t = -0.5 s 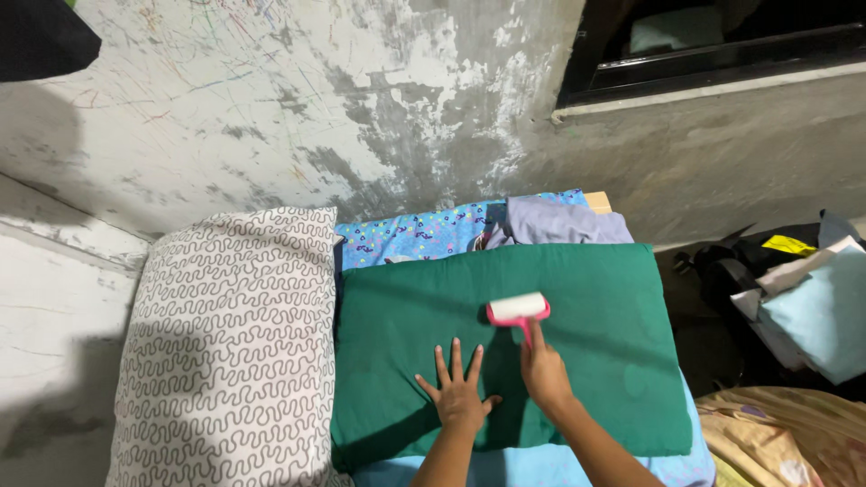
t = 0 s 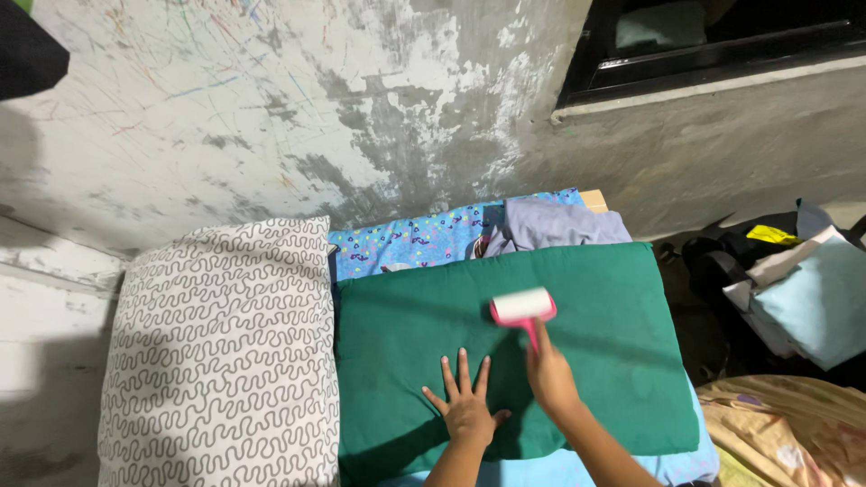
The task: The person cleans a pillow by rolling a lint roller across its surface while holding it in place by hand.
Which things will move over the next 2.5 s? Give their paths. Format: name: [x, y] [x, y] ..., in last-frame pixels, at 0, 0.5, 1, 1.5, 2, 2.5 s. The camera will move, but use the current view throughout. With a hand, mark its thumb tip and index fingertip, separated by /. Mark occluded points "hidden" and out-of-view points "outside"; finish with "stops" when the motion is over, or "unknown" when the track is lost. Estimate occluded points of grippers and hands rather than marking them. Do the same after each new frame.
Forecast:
pink and white lint roller: [524, 308] [514, 284] [533, 360] [494, 251] [526, 380] [475, 284]
left hand: [510, 416]/[485, 357] [512, 419]/[487, 363] [477, 400]/[457, 346] [474, 401]/[452, 348] stops
right hand: [530, 349]/[541, 318] [519, 311]/[529, 286] [538, 396]/[548, 361] [496, 268]/[505, 247] [533, 419]/[545, 381] [477, 308]/[488, 286]

